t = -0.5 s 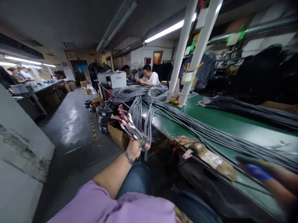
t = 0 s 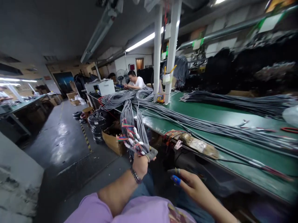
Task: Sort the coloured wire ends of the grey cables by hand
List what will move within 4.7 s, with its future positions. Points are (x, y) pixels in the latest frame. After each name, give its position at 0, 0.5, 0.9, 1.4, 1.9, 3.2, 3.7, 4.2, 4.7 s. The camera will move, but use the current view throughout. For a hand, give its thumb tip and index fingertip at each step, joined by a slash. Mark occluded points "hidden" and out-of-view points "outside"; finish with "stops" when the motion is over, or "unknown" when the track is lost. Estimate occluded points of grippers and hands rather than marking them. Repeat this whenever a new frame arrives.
bundle of grey cables with coloured wire ends: (128, 121) (138, 128) (142, 127) (141, 127) (142, 128) (140, 125) (143, 124) (148, 129) (150, 128)
right hand: (172, 176)/(166, 174) (158, 161)/(156, 163) (160, 161)/(159, 154) (160, 160)/(157, 155) (162, 165)/(159, 163) (160, 157)/(159, 157) (172, 159)/(172, 158) (176, 158)/(177, 161) (177, 153)/(177, 158)

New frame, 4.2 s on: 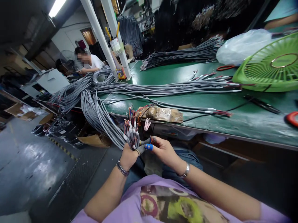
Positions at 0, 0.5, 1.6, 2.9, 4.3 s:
bundle of grey cables with coloured wire ends: (106, 126) (109, 124) (110, 123) (107, 125) (103, 120)
left hand: (149, 148)/(147, 144) (152, 148)/(150, 144) (149, 144)/(146, 140) (147, 147)/(145, 145) (139, 143)/(137, 147)
right hand: (146, 145)/(148, 146) (145, 140)/(147, 144) (143, 139)/(146, 140) (138, 140)/(142, 143) (144, 134)/(143, 137)

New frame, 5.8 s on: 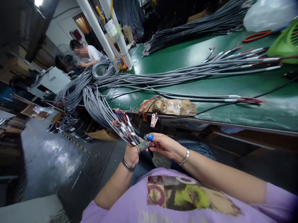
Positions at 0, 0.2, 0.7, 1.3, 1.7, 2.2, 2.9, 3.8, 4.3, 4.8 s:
left hand: (148, 142)/(146, 146) (147, 143)/(145, 147) (147, 141)/(145, 146) (147, 138)/(145, 142) (155, 133)/(152, 136) (155, 132)/(152, 136) (156, 133)/(152, 135) (150, 141)/(147, 143) (155, 132)/(151, 135) (155, 133)/(152, 136)
right hand: (145, 137)/(147, 139) (144, 137)/(147, 139) (144, 138)/(147, 139) (160, 124)/(159, 129) (158, 115)/(154, 124) (158, 111)/(151, 120) (159, 112)/(151, 120) (158, 120)/(158, 126) (158, 113)/(152, 121) (159, 113)/(152, 121)

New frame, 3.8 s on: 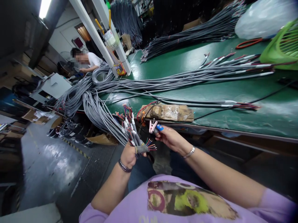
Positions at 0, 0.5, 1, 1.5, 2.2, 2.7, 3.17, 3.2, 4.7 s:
left hand: (148, 147)/(145, 149) (152, 138)/(149, 141) (152, 139)/(150, 142) (151, 141)/(148, 146) (150, 140)/(149, 146) (150, 141)/(148, 144) (152, 138)/(150, 143) (151, 138)/(150, 143) (148, 140)/(148, 146)
right hand: (155, 126)/(156, 132) (155, 119)/(150, 127) (156, 118)/(149, 127) (154, 124)/(148, 128) (150, 138)/(152, 140) (156, 125)/(151, 131) (156, 120)/(149, 128) (156, 120)/(149, 128) (150, 137)/(151, 140)

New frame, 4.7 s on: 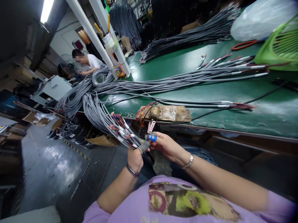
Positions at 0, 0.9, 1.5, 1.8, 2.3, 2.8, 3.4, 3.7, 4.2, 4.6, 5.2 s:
right hand: (149, 138)/(150, 140) (153, 122)/(148, 126) (156, 119)/(149, 126) (153, 122)/(149, 127) (153, 123)/(150, 126) (153, 123)/(150, 127) (147, 140)/(148, 140) (146, 140)/(148, 140) (150, 137)/(150, 140) (154, 121)/(149, 127) (155, 122)/(148, 129)

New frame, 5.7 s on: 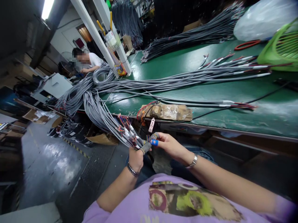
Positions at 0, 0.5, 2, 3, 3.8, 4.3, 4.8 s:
right hand: (150, 142)/(152, 143) (150, 141)/(152, 143) (152, 137)/(150, 133) (154, 132)/(156, 130) (148, 141)/(153, 143) (149, 142)/(151, 142) (152, 136)/(150, 142)

